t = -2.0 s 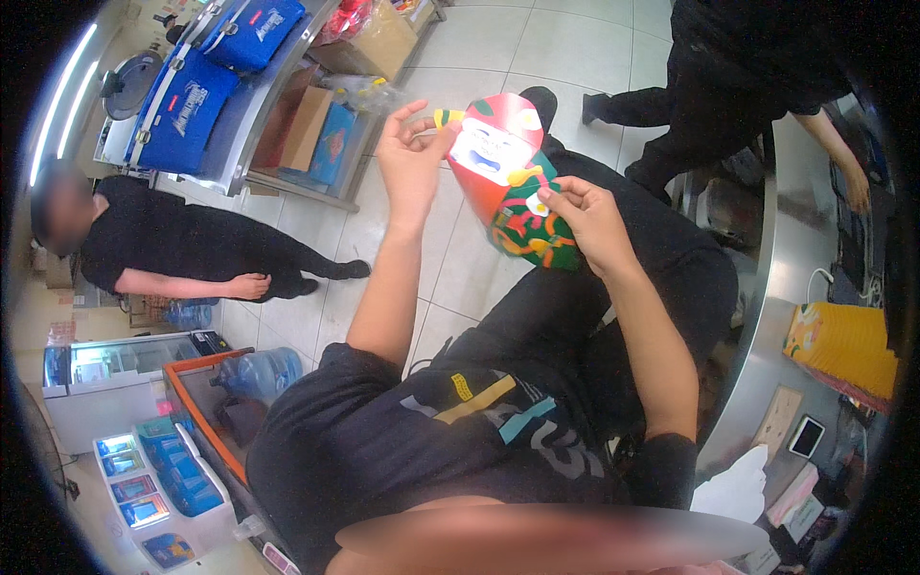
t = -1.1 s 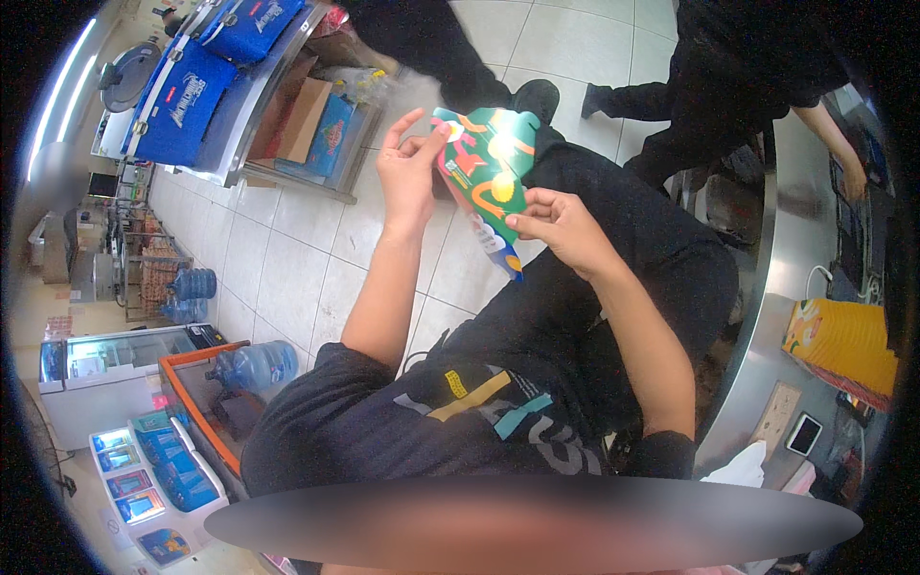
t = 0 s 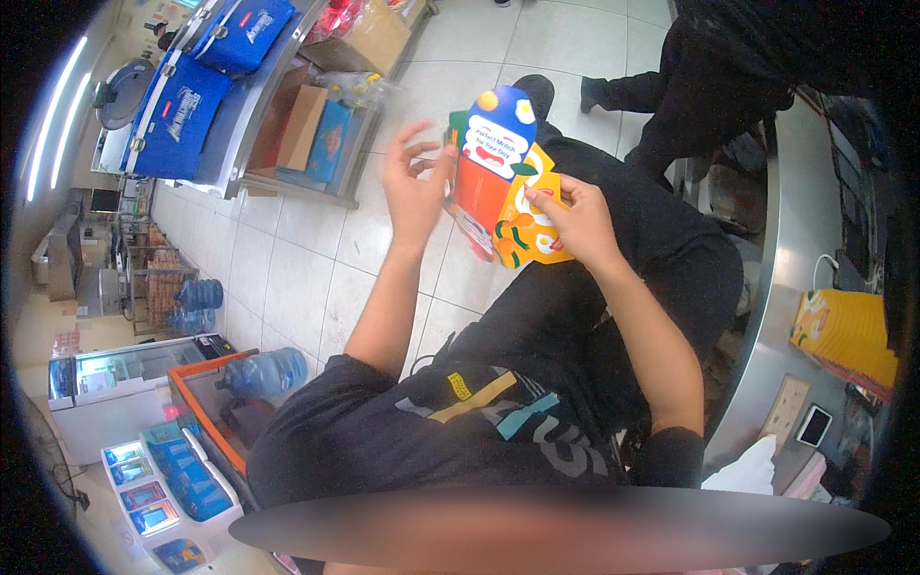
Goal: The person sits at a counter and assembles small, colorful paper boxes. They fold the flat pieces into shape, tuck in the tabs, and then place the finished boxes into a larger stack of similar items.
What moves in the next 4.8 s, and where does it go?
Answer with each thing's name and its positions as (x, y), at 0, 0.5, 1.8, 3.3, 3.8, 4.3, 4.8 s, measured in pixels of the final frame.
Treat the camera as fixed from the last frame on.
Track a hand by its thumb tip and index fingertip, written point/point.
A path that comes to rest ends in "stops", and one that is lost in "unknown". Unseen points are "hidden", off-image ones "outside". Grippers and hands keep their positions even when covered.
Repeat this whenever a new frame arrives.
colorful paper box: (506, 180) (509, 193) (515, 203) (509, 154) (508, 169) (491, 191) (514, 204)
left hand: (457, 152)/(438, 126) (475, 160)/(472, 156) (503, 174)/(517, 173) (487, 159)/(509, 157) (484, 163)/(507, 157) (485, 198)/(498, 181) (502, 259)/(518, 242)
right hand: (526, 197)/(525, 190) (515, 210)/(532, 187) (531, 185)/(546, 178) (530, 185)/(544, 178) (538, 182)/(553, 173) (522, 206)/(529, 171) (527, 190)/(536, 148)

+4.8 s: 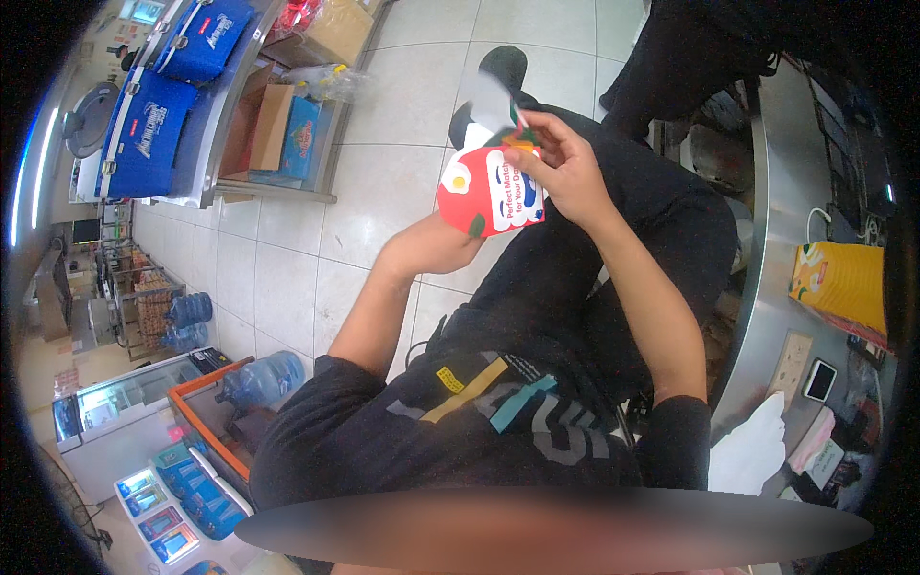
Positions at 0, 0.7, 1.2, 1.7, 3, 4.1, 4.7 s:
colorful paper box: (493, 175) (463, 136) (479, 137) (491, 164) (491, 196) (721, 211) hidden
left hand: (486, 233)/(501, 215) (462, 143)/(470, 135) (453, 141)/(483, 132) (449, 146)/(482, 144) (494, 192)/(501, 174) (667, 255)/(656, 188) (822, 335)/(868, 298)
right hand: (506, 159)/(510, 115) (494, 171)/(503, 162) (510, 153)/(527, 134) (514, 147)/(527, 106) (518, 176)/(527, 168) (689, 268)/(753, 209) unknown

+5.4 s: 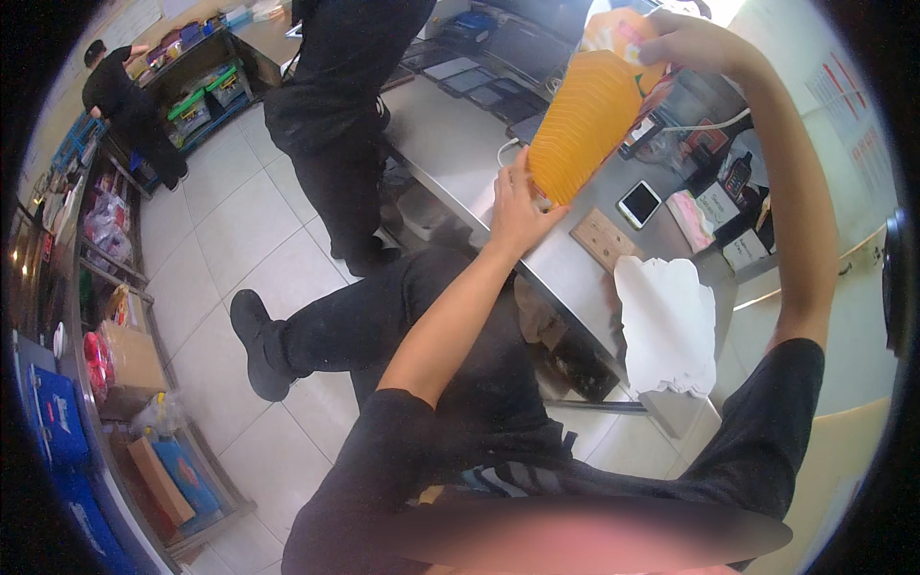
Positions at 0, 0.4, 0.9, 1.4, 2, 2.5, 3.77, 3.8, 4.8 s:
colorful paper box: (621, 46) (644, 70) (625, 65) hidden hidden hidden hidden hidden hidden
colorful paper box: (667, 323) (667, 323) (667, 323) (667, 323) (661, 313) (373, 328) (286, 401) stops
stack of nested yellow paper boxes: (589, 124) (607, 134) (594, 133) (555, 153) (566, 155) stops
left hand: (566, 211)/(523, 150) (569, 221)/(536, 154) (567, 220)/(534, 152) (566, 220)/(515, 150) (571, 311)/(542, 237) (392, 398)/(379, 345) (235, 416)/(213, 418) (236, 417)/(216, 422) (301, 409)/(272, 394)
right hand: (641, 53)/(640, 47) (649, 62)/(633, 64) (618, 111)/(619, 94) (653, 307)/(671, 272) (665, 346)/(667, 344) (527, 434)/(408, 293) (316, 400)/(315, 393) stops

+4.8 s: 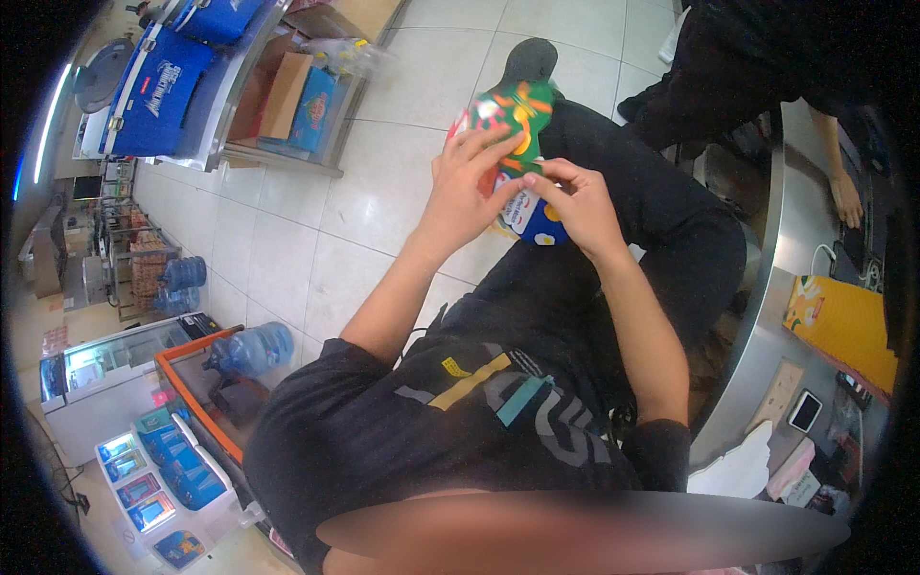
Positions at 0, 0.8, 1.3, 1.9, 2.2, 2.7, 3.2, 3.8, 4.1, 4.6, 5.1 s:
colorful paper box: (517, 158) (525, 200) (488, 137) (498, 198) (498, 190) (503, 199) (503, 197) (505, 211) (496, 181) (500, 163) (508, 170)
left hand: (512, 172)/(508, 133) (511, 186)/(510, 158) (447, 150)/(444, 142) (494, 186)/(497, 170) (492, 169)/(506, 173) (492, 170)/(510, 172) (491, 170)/(511, 175) (489, 175)/(510, 178) (467, 147)/(501, 147) (490, 162)/(504, 162) (495, 174)/(514, 161)
right hand: (529, 177)/(531, 178) (523, 188)/(529, 177) (550, 173)/(553, 154) (534, 171)/(544, 164) (518, 180)/(531, 171) (535, 169)/(544, 158) (534, 175)/(539, 169) (534, 199)/(544, 179) (512, 209)/(532, 168) (524, 179)/(533, 180) (534, 179)/(545, 138)

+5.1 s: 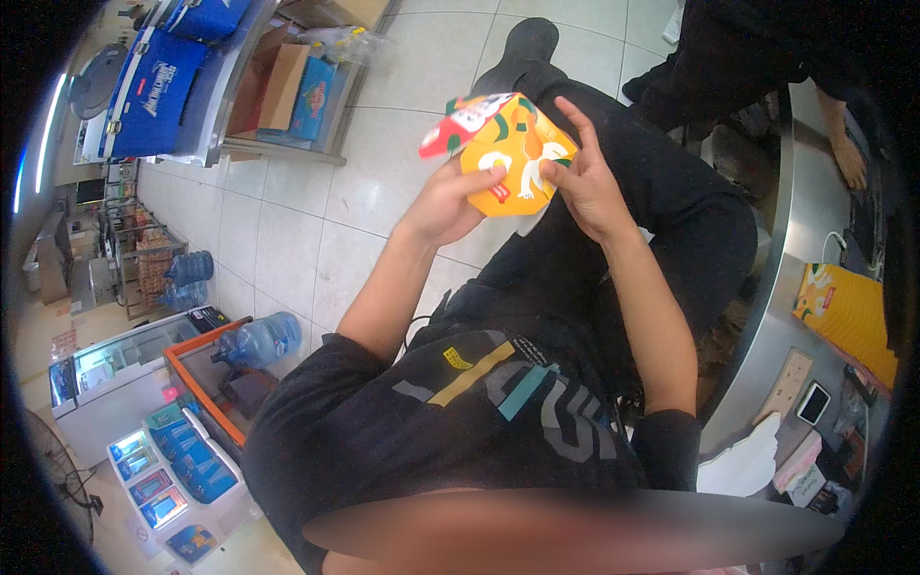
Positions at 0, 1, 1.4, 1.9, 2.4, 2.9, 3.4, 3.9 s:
colorful paper box: (506, 152) (519, 192) (500, 129) (508, 137) (508, 162) (509, 190) stops
left hand: (493, 156)/(513, 143) (519, 249)/(533, 215) (487, 139)/(505, 145) (481, 143)/(510, 132) (486, 157)/(511, 154) (504, 166)/(515, 162) (507, 177)/(513, 161) (512, 180)/(522, 159)
right hand: (534, 161)/(545, 119) (535, 163)/(533, 148) (529, 165)/(534, 155) (538, 159)/(550, 129) (527, 163)/(548, 120) (523, 170)/(546, 171) (524, 178)/(533, 165) (529, 173)/(539, 159)

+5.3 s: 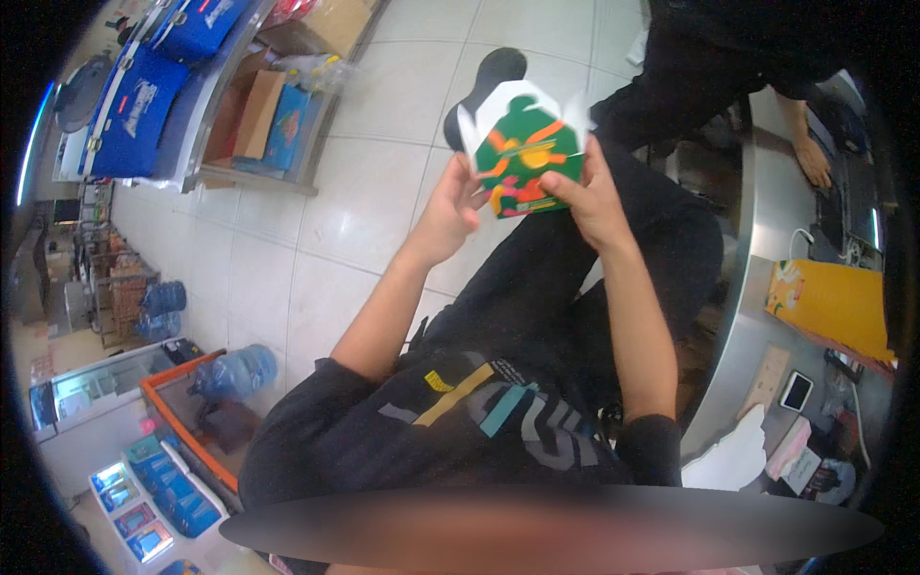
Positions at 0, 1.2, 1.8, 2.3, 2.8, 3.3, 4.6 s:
stack of nested yellow paper boxes: (831, 305) (866, 319) (858, 342) (855, 346) (855, 351) (865, 368) (862, 334)
left hand: (483, 200)/(485, 149) (787, 345)/(823, 251) (778, 339)/(814, 275) (772, 345)/(812, 281) (772, 348)/(813, 286) (770, 349)/(813, 290) (776, 338)/(813, 269)

